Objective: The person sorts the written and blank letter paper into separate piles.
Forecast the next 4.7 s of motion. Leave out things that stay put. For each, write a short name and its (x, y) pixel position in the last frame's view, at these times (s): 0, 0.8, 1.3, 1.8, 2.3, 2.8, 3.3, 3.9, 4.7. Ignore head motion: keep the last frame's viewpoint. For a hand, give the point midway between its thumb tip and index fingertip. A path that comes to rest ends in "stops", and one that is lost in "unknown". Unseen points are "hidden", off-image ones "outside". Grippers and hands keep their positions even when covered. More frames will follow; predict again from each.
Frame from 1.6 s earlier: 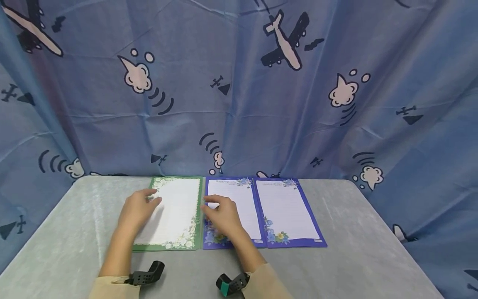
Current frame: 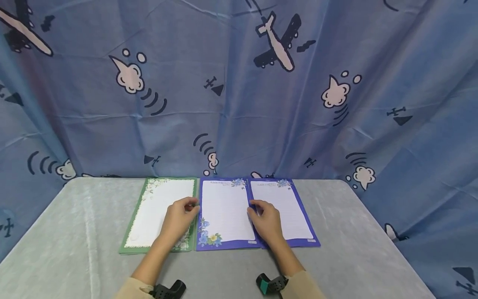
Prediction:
purple-bordered floral letter paper: (226, 212) (225, 213) (224, 211) (224, 210) (224, 209) (227, 206) (238, 201) (257, 193) (275, 196)
left hand: (208, 203) (210, 208) (210, 210) (210, 210) (209, 206) (211, 201) (219, 195) (238, 182) (256, 184)
right hand: (258, 205) (257, 207) (256, 206) (256, 205) (255, 203) (260, 199) (272, 195) (292, 186) (310, 186)

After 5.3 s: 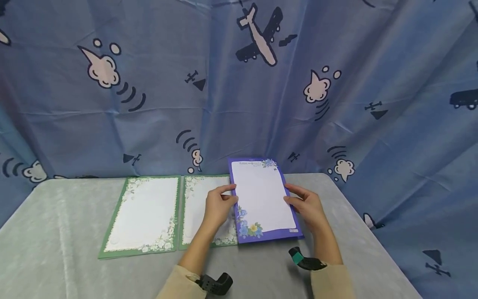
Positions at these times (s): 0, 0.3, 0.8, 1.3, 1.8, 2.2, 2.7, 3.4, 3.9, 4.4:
left hand: (245, 191) (246, 196) (251, 203) (251, 206) (252, 206) (253, 207) (253, 207) (253, 204) (221, 195) (195, 200)
right hand: (293, 189) (294, 192) (294, 195) (293, 197) (294, 198) (294, 199) (293, 199) (290, 199) (272, 190) (240, 196)

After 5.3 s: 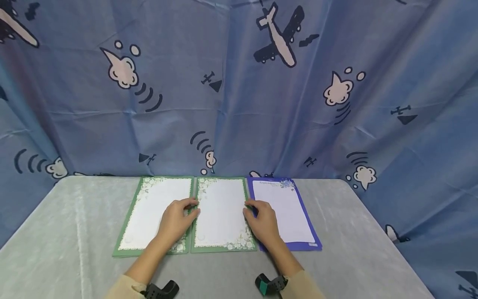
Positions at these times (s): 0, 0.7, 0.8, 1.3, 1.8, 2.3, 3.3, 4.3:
green-bordered floral letter paper: (222, 213) (223, 211) (222, 211) (221, 209) (221, 207) (222, 205) (206, 197) (163, 208)
left hand: (208, 206) (208, 209) (208, 209) (208, 207) (208, 203) (207, 199) (188, 188) (151, 199)
right hand: (253, 205) (253, 207) (253, 207) (253, 204) (254, 202) (255, 200) (243, 194) (201, 203)

